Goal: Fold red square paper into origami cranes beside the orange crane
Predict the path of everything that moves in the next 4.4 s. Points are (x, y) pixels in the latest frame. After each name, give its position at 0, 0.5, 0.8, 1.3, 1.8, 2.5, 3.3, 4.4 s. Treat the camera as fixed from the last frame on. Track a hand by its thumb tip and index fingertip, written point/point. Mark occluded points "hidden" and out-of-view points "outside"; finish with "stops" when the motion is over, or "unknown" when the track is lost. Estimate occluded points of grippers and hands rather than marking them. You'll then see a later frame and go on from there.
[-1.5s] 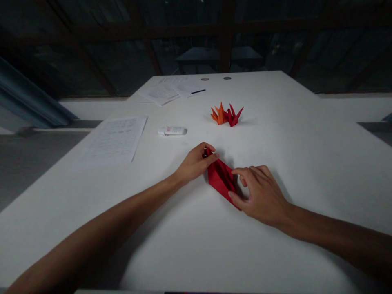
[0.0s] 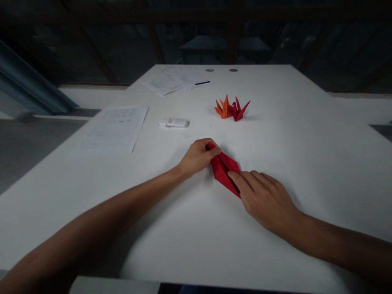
red paper being folded into a crane: (224, 169) (222, 169) (223, 168) (224, 170) (221, 176) (229, 183) (227, 180) (226, 178)
left hand: (220, 150)/(219, 153) (221, 149)/(218, 154) (220, 149)/(218, 154) (228, 157)/(222, 152) (220, 159)/(222, 149) (228, 188)/(225, 177) (223, 181)/(224, 178) (226, 187)/(224, 177)
right hand: (244, 186)/(229, 175) (234, 200)/(220, 184) (231, 202)/(226, 181) (230, 201)/(226, 188) (225, 214)/(224, 205) (230, 191)/(231, 178) (228, 189)/(227, 178) (233, 181)/(230, 182)

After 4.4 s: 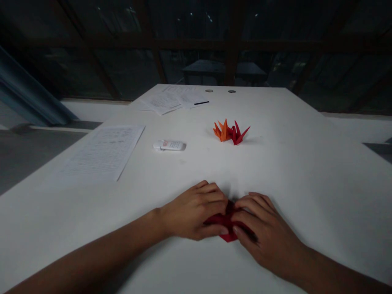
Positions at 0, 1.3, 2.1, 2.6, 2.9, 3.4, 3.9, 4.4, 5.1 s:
red paper being folded into a crane: (228, 220) (231, 206) (229, 216) (231, 215) (231, 216) (231, 215) (231, 220) stops
left hand: (228, 235)/(225, 218) (229, 216)/(229, 180) (228, 243)/(224, 224) (228, 233)/(221, 227) (225, 227)/(224, 225) (227, 227)/(235, 196) (226, 229)/(228, 222) (227, 231)/(230, 221) (227, 234)/(227, 224)
right hand: (237, 224)/(233, 226) (247, 220)/(238, 222) (242, 235)/(237, 236) (238, 224)/(236, 226) (239, 220)/(234, 221) (239, 219)/(231, 203) (238, 221)/(233, 218) (238, 221)/(233, 219) (234, 230)/(233, 219)

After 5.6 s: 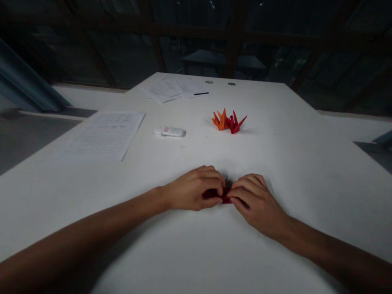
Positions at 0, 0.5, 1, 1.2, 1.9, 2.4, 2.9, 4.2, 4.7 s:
red paper being folded into a crane: (225, 196) (224, 195) (234, 169) (236, 168) (232, 177) (232, 176) (227, 180) (237, 184) (229, 185)
left hand: (222, 202)/(223, 200) (221, 197)/(231, 185) (216, 162)/(204, 159) (231, 180)/(222, 182) (236, 185)/(217, 180) (235, 184)/(225, 182) (228, 180)/(220, 165) (231, 189)/(235, 179) (225, 175)/(228, 183)
right hand: (233, 196)/(228, 199) (230, 198)/(227, 199) (242, 172)/(246, 173) (240, 174)/(242, 175) (236, 183)/(237, 180) (237, 182)/(241, 177) (232, 183)/(234, 186) (239, 180)/(243, 189) (239, 190)/(241, 173)

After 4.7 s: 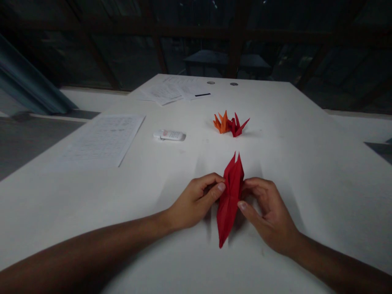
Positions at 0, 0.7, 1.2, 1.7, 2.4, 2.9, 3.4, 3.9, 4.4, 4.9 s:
red paper being folded into a crane: (231, 197) (234, 195) (234, 195) (230, 194) (236, 205) (231, 204) (230, 201) (235, 191) (234, 197) (233, 207)
left hand: (226, 186)/(230, 193) (233, 197)/(231, 195) (231, 191)/(229, 166) (229, 190)/(227, 188) (233, 203)/(230, 195) (232, 194)/(229, 178) (233, 193)/(230, 176) (235, 206)/(233, 173) (234, 200)/(234, 185) (236, 201)/(233, 197)
right hand: (241, 202)/(244, 184) (240, 198)/(240, 198) (241, 193)/(248, 180) (236, 200)/(235, 189) (244, 196)/(239, 196) (235, 196)/(235, 184) (234, 198)/(233, 183) (241, 191)/(241, 179) (237, 197)/(238, 191) (241, 193)/(241, 203)

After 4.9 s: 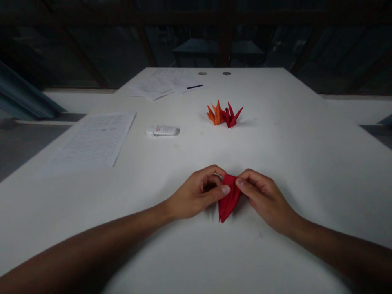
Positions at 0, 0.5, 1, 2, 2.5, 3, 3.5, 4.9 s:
red paper being folded into a crane: (230, 195) (226, 200) (234, 182) (218, 172) (221, 187) (225, 176) (228, 180) (225, 184)
left hand: (232, 188)/(229, 185) (229, 185)/(222, 193) (232, 189)/(224, 188) (220, 176)/(221, 171) (219, 192)/(220, 190) (222, 185)/(219, 184) (225, 182)/(217, 167) (222, 184)/(220, 175)
right hand: (236, 181)/(237, 191) (229, 192)/(229, 192) (235, 184)/(233, 178) (233, 191)/(228, 173) (227, 202)/(229, 175) (231, 185)/(225, 188) (231, 184)/(228, 180) (237, 176)/(234, 174)

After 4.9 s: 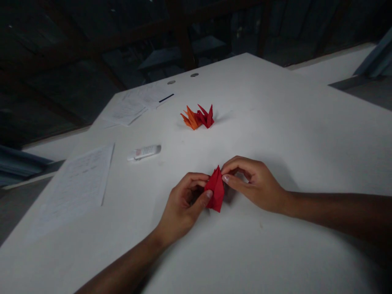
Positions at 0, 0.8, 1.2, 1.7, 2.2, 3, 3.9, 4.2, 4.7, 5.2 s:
red paper being folded into a crane: (216, 190) (214, 190) (214, 190) (214, 188) (214, 193) (214, 182) (199, 174) (198, 170) (198, 166) (199, 166)
left hand: (212, 191)/(210, 181) (210, 192)/(207, 181) (210, 193)/(208, 182) (209, 191)/(205, 179) (207, 190)/(212, 182) (211, 191)/(207, 183) (185, 171)/(185, 172) (183, 167)/(181, 169) stops
right hand: (224, 178)/(221, 177) (223, 183)/(220, 176) (222, 183)/(221, 178) (222, 177)/(224, 178) (220, 177)/(219, 179) (220, 186)/(222, 189) (224, 177)/(229, 181) (225, 174)/(231, 178) (230, 165)/(235, 171) (231, 166)/(237, 170)

